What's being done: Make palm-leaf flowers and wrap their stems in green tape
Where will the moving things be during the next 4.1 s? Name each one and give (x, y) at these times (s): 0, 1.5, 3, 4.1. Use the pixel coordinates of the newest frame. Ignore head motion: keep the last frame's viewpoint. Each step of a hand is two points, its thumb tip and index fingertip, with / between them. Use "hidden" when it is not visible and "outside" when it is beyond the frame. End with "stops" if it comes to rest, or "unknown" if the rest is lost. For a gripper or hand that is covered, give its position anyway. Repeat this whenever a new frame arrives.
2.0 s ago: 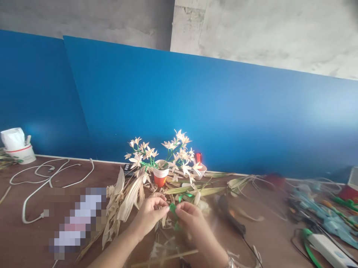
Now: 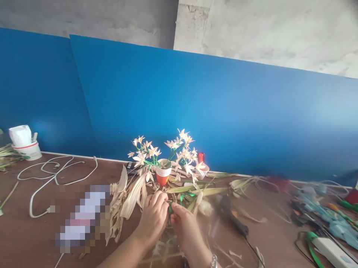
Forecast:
right hand: (172, 203)/(173, 205) (173, 207)/(175, 214) (173, 209)/(171, 212) (177, 202)/(177, 207)

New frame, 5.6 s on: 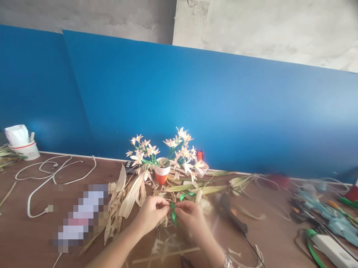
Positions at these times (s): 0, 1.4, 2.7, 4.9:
right hand: (173, 207)/(173, 208) (173, 208)/(173, 210) (176, 204)/(175, 207) (192, 258)/(184, 234)

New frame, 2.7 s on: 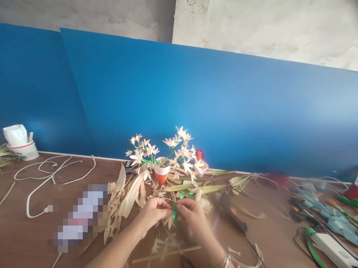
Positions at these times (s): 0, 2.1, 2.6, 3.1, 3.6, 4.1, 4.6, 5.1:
palm-leaf flower with stem: (169, 218) (168, 210) (164, 206) (163, 205) (160, 205) (160, 211) (165, 215) (165, 217)
green tape strip: (174, 212) (175, 211) (171, 210) (171, 207) (169, 208) (168, 202) (166, 204) (166, 205)
dark-handled scissors: (186, 262) hidden hidden (194, 241) (183, 235) (170, 222) stops
left hand: (173, 211)/(171, 211) (168, 202)/(168, 203) (165, 198)/(162, 198) (164, 198)/(162, 199) (162, 199)/(159, 198) (161, 203)/(159, 200) (165, 211)/(162, 209) (166, 211)/(162, 210)
right hand: (175, 204)/(175, 206) (192, 257)/(183, 234) unknown

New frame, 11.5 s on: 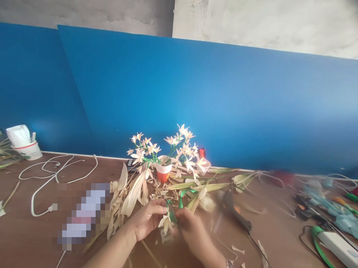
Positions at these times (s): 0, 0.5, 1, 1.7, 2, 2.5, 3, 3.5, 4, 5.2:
palm-leaf flower with stem: (166, 221) (165, 223) (162, 217) (173, 211) (168, 209) (168, 206) (168, 206) (168, 207) (166, 208) hidden
green tape strip: (172, 214) (171, 213) (185, 192) stops
dark-handled scissors: (176, 221) (175, 221) (179, 221) (181, 235) stops
left hand: (168, 210)/(167, 210) (167, 212)/(166, 212) (166, 208)/(167, 202) (171, 205)/(168, 205) (169, 203)/(167, 202) (169, 201)/(170, 197) (168, 198)/(168, 200) (169, 200)/(167, 209) (168, 198)/(165, 205) (172, 209)/(173, 213)
right hand: (171, 230)/(175, 224) (170, 230)/(175, 224) (185, 227)/(183, 218) (183, 204)/(179, 205) (172, 208)/(170, 209) (174, 204)/(171, 204) (173, 204)/(171, 206) (169, 208)/(170, 211) (168, 206)/(168, 211) (167, 218)/(167, 224)

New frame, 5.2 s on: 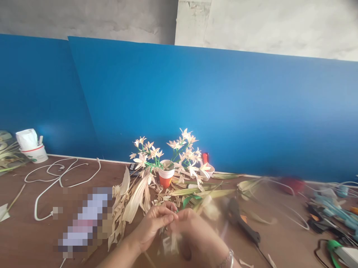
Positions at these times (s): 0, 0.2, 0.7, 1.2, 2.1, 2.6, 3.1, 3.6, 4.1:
palm-leaf flower with stem: hidden hidden hidden (177, 222) (176, 204) (176, 203) (172, 204) (171, 202) (177, 208)
left hand: (175, 216)/(176, 221) (173, 214)/(170, 222) (171, 210)/(171, 217) (169, 212)/(176, 213) (178, 213)/(176, 222) (175, 210)/(174, 214) (169, 207)/(169, 209) (170, 207)/(170, 209) (172, 211)/(172, 215)
right hand: (170, 226)/(170, 233) (168, 225)/(167, 229) (168, 223)/(170, 226) (177, 211)/(176, 223) (173, 214)/(174, 213) (173, 212)/(174, 210) (178, 207)/(181, 215) (179, 204)/(178, 206) (179, 206)/(181, 210)

